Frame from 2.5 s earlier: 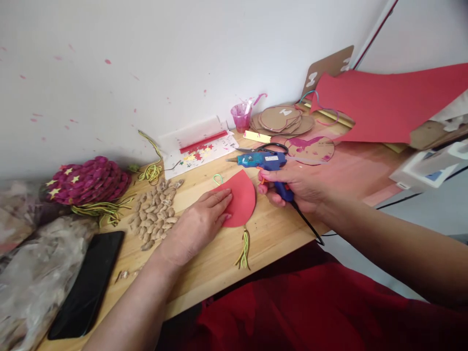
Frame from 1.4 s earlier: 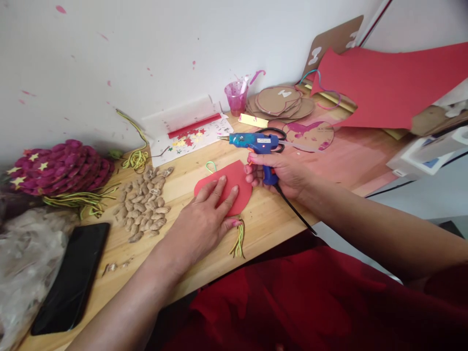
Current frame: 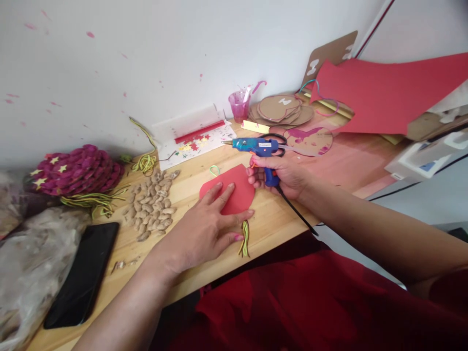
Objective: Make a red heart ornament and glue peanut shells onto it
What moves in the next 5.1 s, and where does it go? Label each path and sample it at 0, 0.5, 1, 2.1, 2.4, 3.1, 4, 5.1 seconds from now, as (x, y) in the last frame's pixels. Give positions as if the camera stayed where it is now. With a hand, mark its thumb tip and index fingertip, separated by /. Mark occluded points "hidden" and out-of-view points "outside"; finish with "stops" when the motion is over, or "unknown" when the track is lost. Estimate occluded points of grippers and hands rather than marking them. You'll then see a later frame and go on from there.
blue hot glue gun: (262, 148) (261, 149) (261, 149) (264, 148) (264, 148) (265, 147) (271, 141) (269, 140)
left hand: (242, 235)/(252, 212) (242, 231)/(249, 205) (231, 207)/(231, 184) (234, 206)/(234, 183) (232, 207)/(232, 183) (237, 213)/(243, 196) (236, 218)/(249, 209) (228, 204)/(240, 191)
right hand: (252, 160)/(253, 163) (251, 162)/(253, 165) (251, 163)/(252, 165) (252, 161)/(254, 163) (252, 161)/(254, 165) (252, 159)/(255, 164) (257, 155)/(261, 154) (259, 153)/(262, 154)

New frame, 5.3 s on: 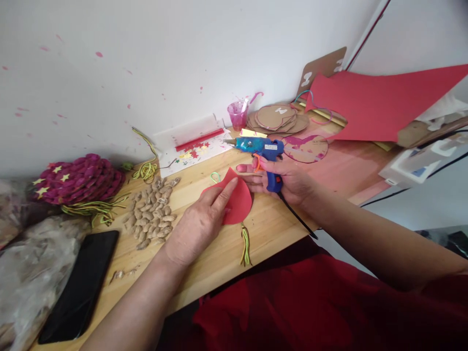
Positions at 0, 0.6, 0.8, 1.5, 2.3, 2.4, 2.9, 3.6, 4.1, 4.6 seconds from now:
blue hot glue gun: (265, 148) (258, 162) (263, 166) (254, 167) (253, 168) (254, 168) (261, 172) (266, 177) (266, 177) (272, 184)
left hand: (225, 208)/(237, 180) (221, 198)/(229, 194) stops
right hand: (256, 163)/(257, 164) (248, 176)/(249, 176) (253, 174)/(259, 184) (249, 177)/(261, 184) (248, 176)/(258, 183) (250, 176)/(258, 181) (256, 181)/(267, 187) (260, 186)/(273, 193) (260, 186)/(271, 191) (267, 194)/(274, 195)

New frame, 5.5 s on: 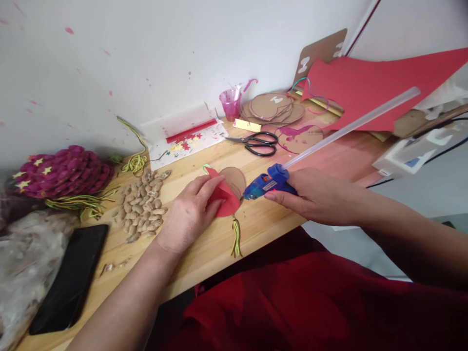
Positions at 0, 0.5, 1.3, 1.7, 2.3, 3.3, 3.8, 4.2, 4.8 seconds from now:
blue hot glue gun: (271, 182) (279, 168) (267, 152) stops
small red paper cutout: (223, 197) (226, 186) (230, 185) (231, 184) (234, 186) (227, 185) stops
left hand: (220, 198)/(223, 178) (220, 199)/(218, 164) (221, 200)/(227, 178) (225, 197)/(227, 178) (226, 197)/(228, 178) (245, 218)/(241, 188) (249, 241)/(244, 193) (250, 246)/(248, 198) (235, 208)/(225, 176)
right hand: (266, 192)/(277, 197) (270, 177)/(285, 194) (265, 150)/(253, 153) (263, 152)/(252, 156) (263, 150)/(254, 156) (260, 152)/(253, 155) (261, 153)/(251, 156) (262, 153)/(254, 153) (262, 152)/(255, 152)

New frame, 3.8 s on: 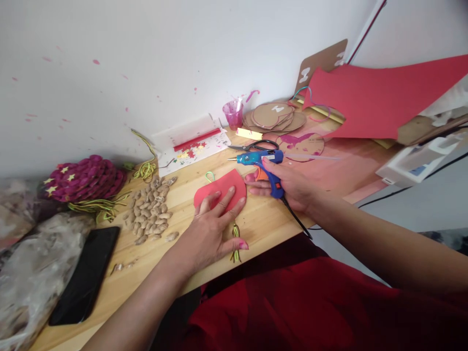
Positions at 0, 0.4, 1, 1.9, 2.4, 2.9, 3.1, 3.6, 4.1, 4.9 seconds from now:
blue hot glue gun: (264, 160) (264, 160) (264, 160) (265, 161) (264, 160) (263, 158) (260, 161) (254, 153) (250, 159) (245, 166)
small red paper cutout: (224, 192) (224, 192) (224, 192) (224, 192) (224, 192) (224, 189) (221, 191) (222, 197) (219, 206) (218, 204)
left hand: (248, 247)/(244, 200) (249, 252)/(248, 204) (236, 214)/(227, 183) (225, 210)/(227, 186) (231, 212)/(244, 194) (234, 216)/(241, 202) (228, 210)/(237, 201) (221, 201)/(229, 187) (216, 196)/(225, 187) (215, 195)/(222, 192)
right hand: (261, 161)/(251, 163) (261, 161)/(253, 161) (261, 161)/(255, 160) (262, 162)/(253, 162) (260, 161)/(254, 160) (263, 160)/(252, 164) (258, 161)/(249, 165) (251, 152)/(240, 157) (248, 158)/(235, 170) (240, 175)/(251, 186)

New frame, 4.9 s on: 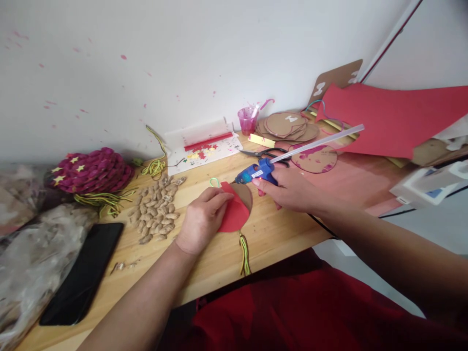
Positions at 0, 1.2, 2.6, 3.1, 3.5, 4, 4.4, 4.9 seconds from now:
blue hot glue gun: (260, 173) (258, 173) (274, 186) (281, 192) (287, 180) (265, 154) (260, 157) (259, 158)
small red paper cutout: (233, 210) (232, 209) (235, 211) (237, 212) (238, 211) (241, 203) (241, 200) (233, 198)
left hand: (227, 199)/(234, 197) (227, 199)/(235, 197) (225, 200)/(233, 197) (227, 200)/(233, 197) (228, 201)/(235, 196) (234, 206)/(241, 192) (237, 203)/(240, 186) (248, 219)/(250, 193)
right hand: (254, 181)/(263, 193) (255, 181)/(267, 191) (272, 196)/(281, 203) (278, 202)/(285, 206) (279, 186)/(289, 202) (261, 151)/(256, 160) (255, 155)/(250, 160) (253, 157)/(250, 161)

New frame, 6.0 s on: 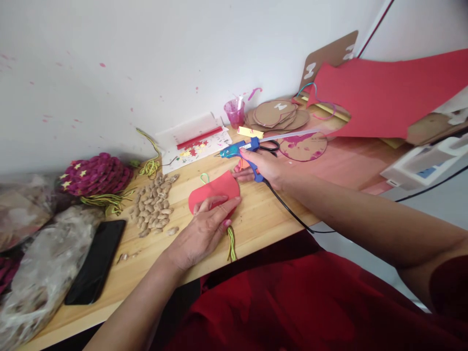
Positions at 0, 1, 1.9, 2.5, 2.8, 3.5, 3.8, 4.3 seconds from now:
small red paper cutout: (216, 192) (216, 192) (216, 192) (216, 192) (216, 192) (225, 197) (225, 202) (224, 201)
left hand: (228, 221)/(239, 199) (222, 214)/(234, 192) (233, 202)/(226, 173) (236, 203)/(224, 172) (234, 202)/(233, 177) (219, 193)/(229, 185) (223, 187)/(234, 176) (221, 187)/(227, 185)
right hand: (238, 150)/(236, 155) (239, 150)/(235, 155) (238, 150)/(233, 154) (238, 150)/(233, 154) (238, 148)/(233, 154) (241, 148)/(234, 155) (241, 149)/(234, 158) (245, 161)/(251, 174)

